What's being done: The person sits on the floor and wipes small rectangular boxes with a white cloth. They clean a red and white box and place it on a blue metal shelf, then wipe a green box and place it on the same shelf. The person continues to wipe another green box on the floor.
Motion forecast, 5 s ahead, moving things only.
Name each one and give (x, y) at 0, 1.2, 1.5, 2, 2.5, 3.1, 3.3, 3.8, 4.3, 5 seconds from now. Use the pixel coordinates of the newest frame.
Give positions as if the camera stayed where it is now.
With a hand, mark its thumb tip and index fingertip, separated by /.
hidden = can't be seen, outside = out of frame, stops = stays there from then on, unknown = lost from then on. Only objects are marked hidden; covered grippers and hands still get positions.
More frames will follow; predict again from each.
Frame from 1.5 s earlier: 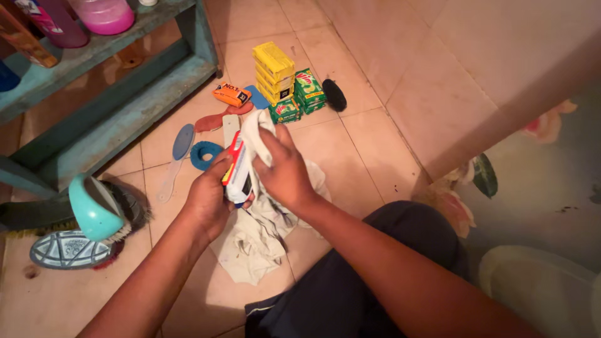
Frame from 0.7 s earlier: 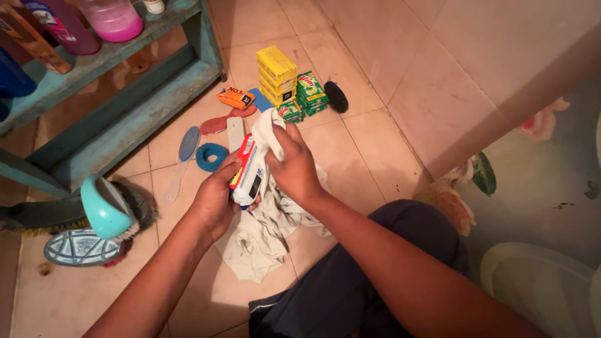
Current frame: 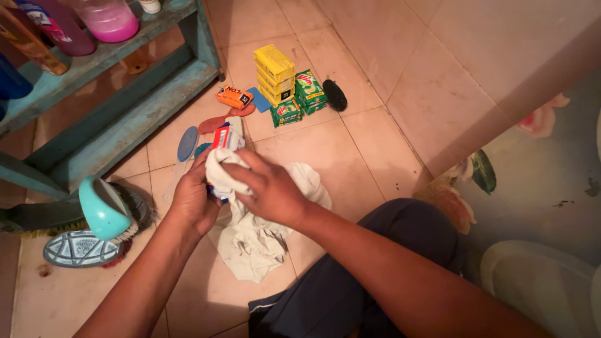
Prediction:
red and white Surf Excel soap bar pack: (223, 150) (234, 178) (235, 176) (218, 182) (228, 176) (224, 174) (234, 176) (226, 195) (226, 192) (235, 184)
left hand: (207, 161)/(221, 146) (225, 161)/(232, 160) (228, 159)/(234, 160) (213, 161)/(222, 154) (223, 159)/(226, 158) (222, 157)/(233, 153) (229, 156)/(240, 153) (216, 161)/(238, 162) (220, 159)/(240, 162) (229, 158)/(247, 162)
right hand: (238, 193)/(221, 164) (252, 165)/(250, 137) (259, 157)/(257, 132) (237, 191)/(225, 160) (250, 166)/(245, 142) (247, 168)/(241, 141) (253, 160)/(246, 135) (237, 189)/(222, 161) (244, 180)/(235, 152) (253, 163)/(252, 135)

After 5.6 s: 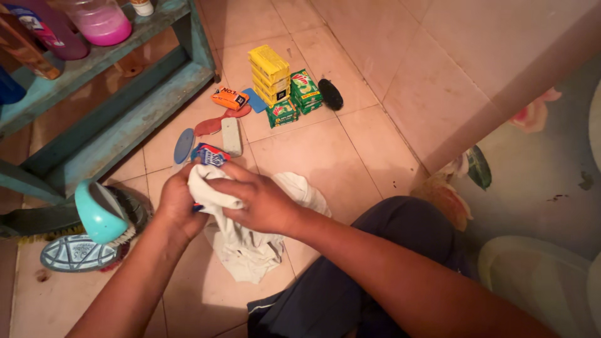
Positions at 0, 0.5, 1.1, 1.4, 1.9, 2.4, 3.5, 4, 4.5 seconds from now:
red and white Surf Excel soap bar pack: (210, 161) (235, 188) (210, 183) (225, 188) (210, 179) (218, 181) (234, 188) (209, 169) (228, 183)
white cloth: (252, 233) (261, 216) (252, 230) (256, 216) (251, 224) (254, 216) (263, 215) (253, 231) (259, 216)
left hand: (199, 160)/(216, 157) (230, 164)/(246, 167) (209, 161)/(229, 157) (221, 165)/(241, 152) (188, 151)/(221, 153) (211, 158)/(223, 157) (230, 168)/(242, 164) (202, 162)/(216, 158) (222, 162)/(232, 158)
right hand: (223, 209)/(204, 184) (251, 162)/(254, 134) (226, 198)/(214, 167) (245, 170)/(243, 141) (231, 195)/(219, 166) (241, 179)/(231, 154) (253, 169)/(246, 141) (230, 209)/(209, 180) (249, 169)/(244, 141)

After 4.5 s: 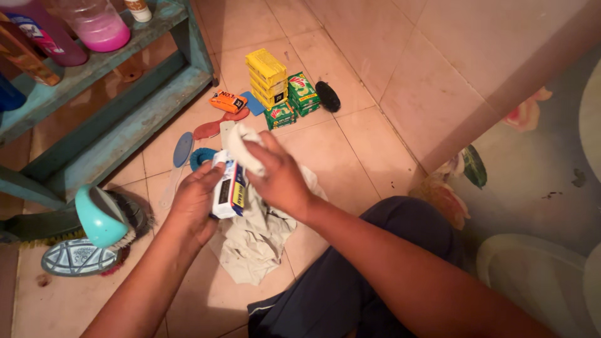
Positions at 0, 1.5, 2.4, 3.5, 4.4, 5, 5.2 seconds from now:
red and white Surf Excel soap bar pack: (228, 186) (207, 182) (225, 182) (239, 181) (236, 192) (194, 169) (193, 161)
white cloth: (259, 218) (249, 231) (257, 229) (258, 213) (262, 214) (258, 233) (253, 228)
left hand: (222, 165)/(233, 161) (202, 163)/(214, 154) (217, 163)/(231, 147) (239, 188)/(238, 166) (238, 180)/(249, 174) (178, 157)/(202, 152) (181, 152)/(196, 149)
right hand: (248, 172)/(243, 143) (229, 203)/(212, 177) (241, 190)/(234, 156) (261, 163)/(248, 147) (267, 166)/(249, 160) (224, 229)/(186, 218) (241, 194)/(218, 166)

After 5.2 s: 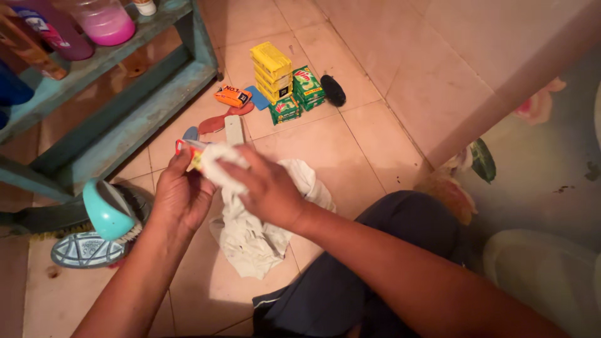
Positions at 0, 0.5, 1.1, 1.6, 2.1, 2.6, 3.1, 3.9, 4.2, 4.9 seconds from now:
red and white Surf Excel soap bar pack: (194, 157) (224, 160) (222, 169) (229, 213) (230, 192) (228, 192) (229, 186) (239, 187) (200, 166) (244, 191)
white cloth: (255, 223) (256, 212) (253, 214) (257, 219) (262, 220) (262, 222) (263, 224) (268, 222) (258, 232) (271, 217)
left hand: (182, 148)/(197, 144) (241, 157)/(192, 132) (232, 168)/(200, 137) (237, 180)/(228, 160) (222, 166)/(239, 163) (212, 148)/(245, 166) (216, 162)/(233, 164) (216, 157)/(245, 171) (178, 161)/(203, 157) (239, 157)/(258, 167)
right hand: (243, 190)/(219, 161) (253, 167)/(247, 154) (257, 174)/(244, 154) (240, 183)/(234, 153) (243, 182)/(236, 149) (248, 180)/(226, 156) (244, 178)/(236, 150) (251, 172)/(236, 147) (233, 213)/(203, 209) (257, 159)/(253, 134)

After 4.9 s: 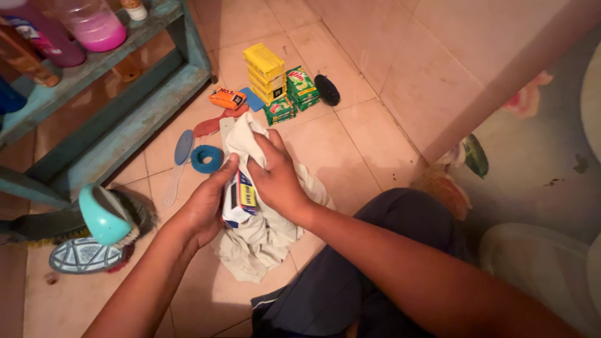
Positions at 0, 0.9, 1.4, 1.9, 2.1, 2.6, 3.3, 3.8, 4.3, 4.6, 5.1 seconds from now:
red and white Surf Excel soap bar pack: (239, 192) (233, 184) (190, 161) (233, 186) (224, 186) (204, 181) (202, 180) (237, 190) (207, 183) (209, 192) (215, 184)
white cloth: (266, 218) (265, 214) (259, 209) (266, 217) (261, 221) (253, 229) (252, 225) (265, 223) (253, 224) (256, 225) (258, 221)
left hand: (233, 158)/(252, 168) (216, 154)/(244, 161) (168, 151)/(198, 151) (215, 159)/(237, 162) (203, 156)/(226, 158) (181, 150)/(206, 148) (178, 156)/(198, 154) (206, 162)/(236, 159) (186, 164)/(205, 162) (201, 165)/(217, 161) (200, 155)/(220, 162)
right hand: (251, 161)/(245, 135) (251, 159)/(244, 123) (207, 226)/(187, 207) (241, 154)/(238, 131) (235, 169)/(224, 143) (218, 189)/(199, 170) (227, 184)/(214, 158) (235, 171)/(223, 146) (226, 177)/(214, 156) (226, 184)/(208, 162) (233, 161)/(222, 141)

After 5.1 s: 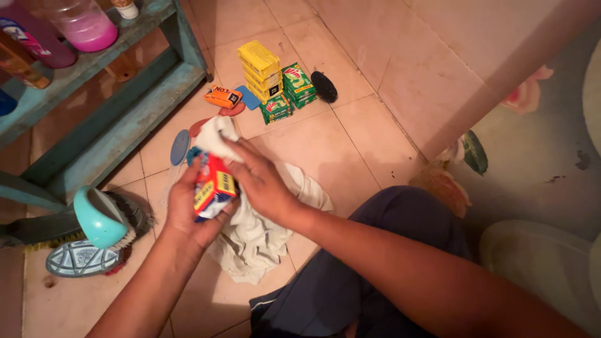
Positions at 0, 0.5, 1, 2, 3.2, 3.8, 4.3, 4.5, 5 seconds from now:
red and white Surf Excel soap bar pack: (213, 184) (217, 190) (187, 158) (220, 186) (186, 156) (226, 186) (158, 164) (145, 162) (157, 162)
white cloth: (256, 222) (254, 226) (255, 231) (259, 213) (252, 234) (261, 219) (247, 227) (242, 228) (226, 260)
left hand: (198, 155)/(218, 162) (194, 159)/(215, 149) (159, 157)/(203, 150) (196, 154)/(224, 164) (164, 153)/(192, 152) (203, 154)/(229, 154) (124, 139)/(158, 129) (102, 134)/(133, 128) (135, 133)/(162, 142)
right hand: (230, 162)/(220, 141) (226, 183)/(201, 160) (214, 205)/(187, 189) (240, 153)/(225, 142) (214, 208)/(186, 193) (233, 160)/(228, 137) (222, 199)/(201, 172) (231, 199)/(209, 181) (181, 209)/(163, 156)

